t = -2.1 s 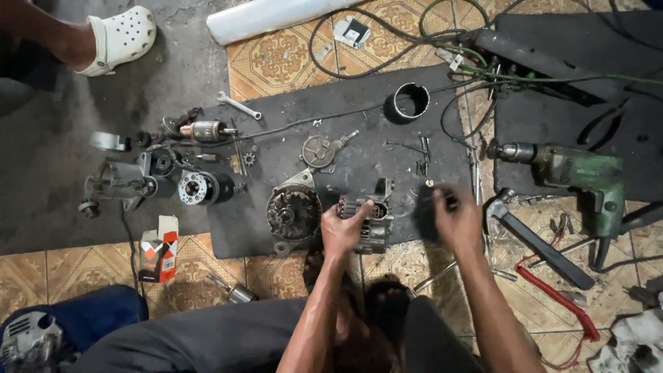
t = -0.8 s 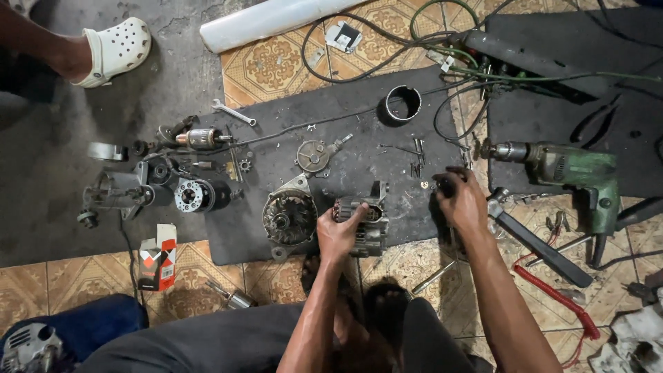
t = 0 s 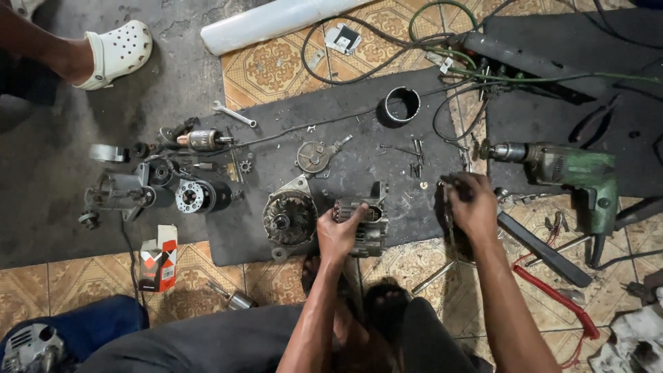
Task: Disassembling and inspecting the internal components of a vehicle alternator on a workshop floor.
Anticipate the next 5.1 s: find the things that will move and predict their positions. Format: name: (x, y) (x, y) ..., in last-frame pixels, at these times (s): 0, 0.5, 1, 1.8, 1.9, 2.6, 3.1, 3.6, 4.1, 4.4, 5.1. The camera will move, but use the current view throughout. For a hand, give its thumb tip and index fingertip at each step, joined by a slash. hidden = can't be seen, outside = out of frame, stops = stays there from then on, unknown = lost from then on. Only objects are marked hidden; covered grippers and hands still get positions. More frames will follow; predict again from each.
vented metal alternator rear housing: (366, 224) (397, 243) (409, 239) (458, 248) (457, 250) (432, 246) (447, 246) (445, 246) (447, 248) (448, 247) (451, 243)
dark alternator stator with rectifier: hidden hidden (372, 239) (367, 231) (366, 226) (366, 226) (361, 225) stops
left hand: (369, 208)/(356, 218) (376, 226)/(380, 234) (362, 221)/(376, 221) (336, 219)/(355, 211) (334, 215)/(351, 209) (333, 222)/(351, 232) (331, 224)/(346, 237) (330, 215)/(337, 212) (329, 214)/(334, 210) (327, 211)/(344, 216) (333, 211)/(342, 212)
right hand: (448, 192)/(454, 182) (386, 279)/(413, 216) (396, 270)/(427, 219) (501, 271)/(489, 253) (499, 269)/(481, 254) (472, 259)/(456, 239) (484, 249)/(464, 229) (488, 254)/(464, 235) (486, 253)/(462, 241) (488, 252)/(466, 243) (493, 253)/(471, 244)

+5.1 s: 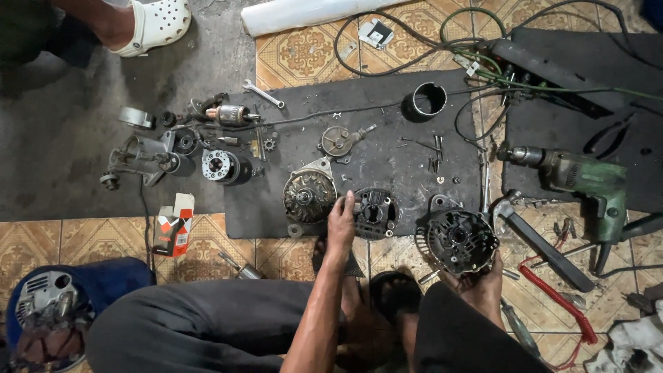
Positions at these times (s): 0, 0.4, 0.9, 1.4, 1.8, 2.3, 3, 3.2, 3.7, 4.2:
vented metal alternator rear housing: (459, 239) (459, 241) (460, 240) (466, 235) (445, 243) (287, 280) (239, 226) (233, 239) stops
dark alternator stator with rectifier: (375, 213) (374, 213) (373, 213) (376, 212) (370, 216) (370, 216) (370, 216) (370, 216) (372, 220) (422, 266)
left hand: (350, 196)/(356, 200) (354, 195)/(353, 198) (347, 195)/(357, 198) (352, 196)/(354, 197) (400, 217)/(396, 197) (261, 235)/(272, 235) (277, 247)/(264, 209) (294, 233)/(284, 222) (335, 222)/(342, 225) (400, 222)/(409, 216)
right hand: (497, 252)/(475, 244) (495, 252)/(473, 243) (499, 252)/(473, 242) (474, 263)/(470, 266) (469, 273)/(463, 262) (384, 286)/(367, 257) (400, 269)/(381, 255) (417, 232)/(415, 225) (397, 218)/(400, 207) (434, 225)/(420, 190)

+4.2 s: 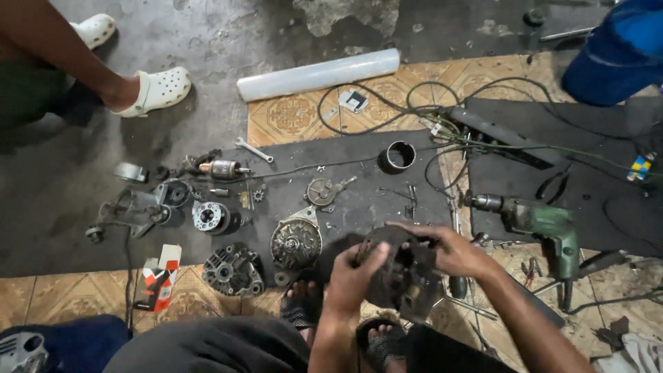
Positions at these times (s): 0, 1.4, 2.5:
dark alternator stator with rectifier: (400, 271) (358, 305) (306, 323)
left hand: (377, 248)/(384, 246) (361, 303)/(359, 286) (303, 298)/(310, 272)
right hand: (405, 252)/(390, 225) (465, 282)/(408, 239) (433, 330)/(396, 241)

